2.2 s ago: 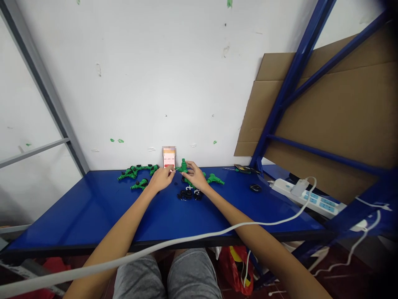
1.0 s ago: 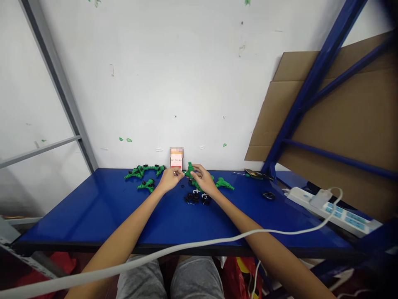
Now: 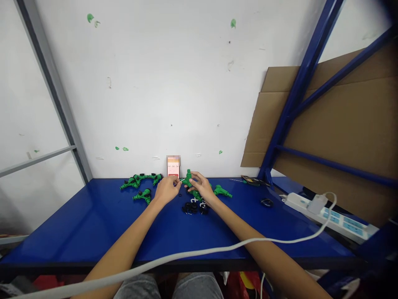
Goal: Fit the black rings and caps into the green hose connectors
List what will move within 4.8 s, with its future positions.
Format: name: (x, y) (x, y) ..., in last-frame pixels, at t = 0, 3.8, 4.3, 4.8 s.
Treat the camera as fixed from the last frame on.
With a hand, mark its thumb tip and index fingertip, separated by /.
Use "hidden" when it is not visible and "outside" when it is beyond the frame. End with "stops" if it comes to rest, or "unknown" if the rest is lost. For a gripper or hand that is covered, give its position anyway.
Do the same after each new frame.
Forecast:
green Y-shaped hose connector: (188, 179) (197, 173) (195, 176) (194, 178)
small red-handled screwdriver: (178, 181) (169, 194) stops
right hand: (189, 178)/(189, 173) (198, 172)/(199, 169) (196, 174)/(196, 171) (196, 176)/(197, 174)

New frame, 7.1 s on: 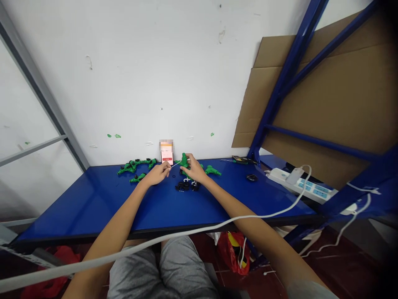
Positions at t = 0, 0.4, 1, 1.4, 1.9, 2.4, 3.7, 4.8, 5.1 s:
left hand: (170, 168)/(171, 170) (176, 167)/(175, 170) (177, 168)/(179, 169) (176, 167)/(178, 169) (176, 165)/(176, 168) (175, 166)/(177, 168) (175, 167)/(175, 170) (179, 170)/(177, 171) (180, 170)/(176, 171)

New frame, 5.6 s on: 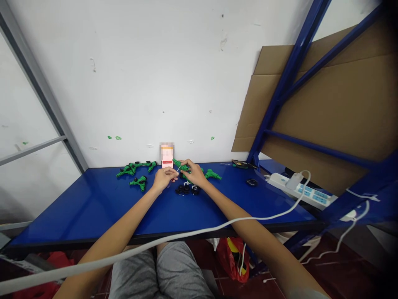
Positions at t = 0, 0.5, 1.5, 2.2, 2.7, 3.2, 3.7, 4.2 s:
small red-handled screwdriver: (176, 173) (175, 173) (175, 174) (170, 181) (169, 184) (166, 181) (166, 179) (173, 173)

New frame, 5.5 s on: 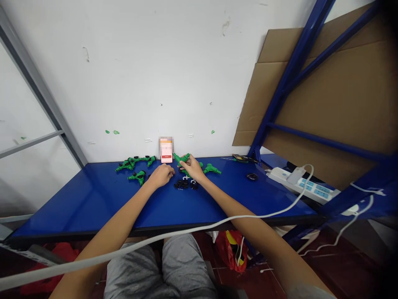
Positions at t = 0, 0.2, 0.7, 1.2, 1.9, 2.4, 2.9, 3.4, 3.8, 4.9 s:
small black ring: (173, 174) (172, 174) (170, 161) (163, 159) (163, 163) (165, 163) (161, 165) hidden hidden hidden
left hand: (172, 175)/(176, 176) (171, 173)/(174, 175) (171, 164)/(171, 166) (162, 160)/(163, 160) (163, 165)/(164, 164) (166, 165)/(166, 165) (162, 165)/(164, 167) (178, 169)/(176, 166) (179, 165)/(179, 159) (182, 187)/(181, 178)
right hand: (179, 161)/(182, 159) (179, 162)/(182, 160) (179, 162)/(182, 160) (179, 164)/(181, 162) (177, 167)/(179, 164) (177, 166)/(178, 163) (176, 166)/(178, 165) (177, 163)/(182, 161) (180, 159)/(179, 165) (188, 153)/(189, 159)

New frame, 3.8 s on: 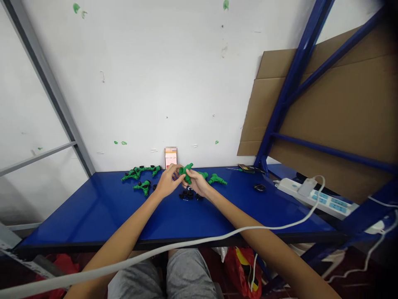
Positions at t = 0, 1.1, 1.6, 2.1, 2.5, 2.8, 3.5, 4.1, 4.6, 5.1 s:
green Y-shaped hose connector: (186, 172) (192, 164) (191, 164) (190, 164) (188, 163) (188, 163) (186, 165) (187, 163) (187, 164) (191, 162)
left hand: (184, 174)/(184, 168) (186, 197)/(186, 187) (181, 196)/(181, 191) (178, 192)/(181, 189) (182, 193)/(185, 191) (181, 195)/(182, 196) (182, 198)/(182, 197) (174, 182)/(171, 184) (174, 184)/(174, 184) (184, 187)/(187, 187)
right hand: (185, 168)/(183, 174) (192, 162)/(193, 168) unknown

